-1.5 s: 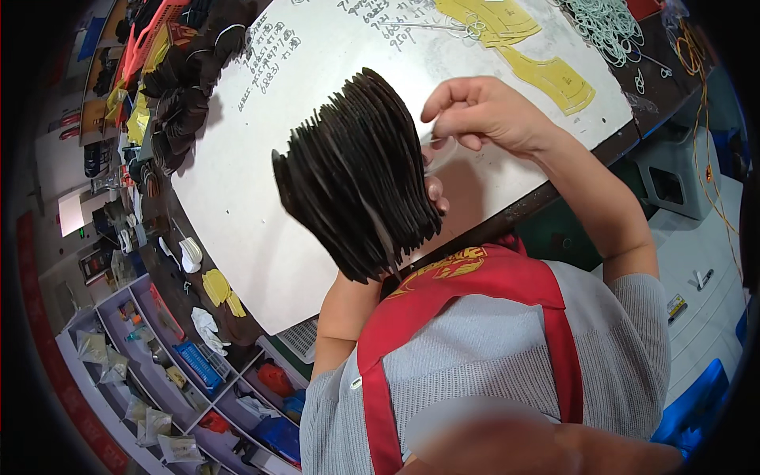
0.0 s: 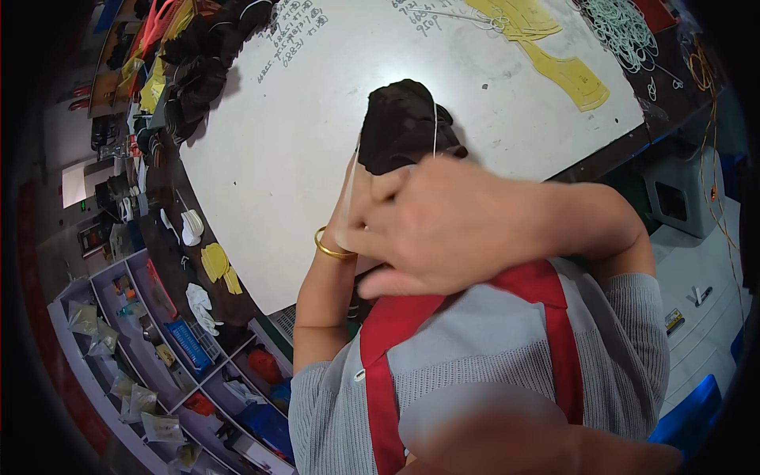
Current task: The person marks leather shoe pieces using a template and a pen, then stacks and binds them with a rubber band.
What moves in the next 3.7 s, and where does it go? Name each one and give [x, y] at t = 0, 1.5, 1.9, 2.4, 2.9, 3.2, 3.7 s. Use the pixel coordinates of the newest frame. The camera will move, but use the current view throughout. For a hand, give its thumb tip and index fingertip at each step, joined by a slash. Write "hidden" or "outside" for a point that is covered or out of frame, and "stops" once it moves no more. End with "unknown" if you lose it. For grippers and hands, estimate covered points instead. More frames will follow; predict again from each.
stack of dark leather pieces: [406, 133] [405, 155] [418, 179] [428, 190] [382, 219] [391, 218] [384, 236]
white rubber band: [433, 128] [426, 139] [409, 178] [410, 204] [366, 243] [371, 238] [382, 231]
thin silver pen: [457, 17] [457, 17] [457, 17] [541, 26] [607, 46] [636, 60] [443, 206]
left hand: [414, 178]/[411, 137] [427, 175]/[402, 120] [424, 205]/[389, 146] [435, 222]/[385, 173] [393, 253]/[357, 196] [392, 249]/[353, 198] [387, 259]/[360, 205]
right hand: [396, 243]/[390, 221] [424, 190]/[389, 78] [431, 199]/[391, 144] [434, 17]/[436, 15] outside [628, 35]/[617, 45] [408, 210]/[408, 212]

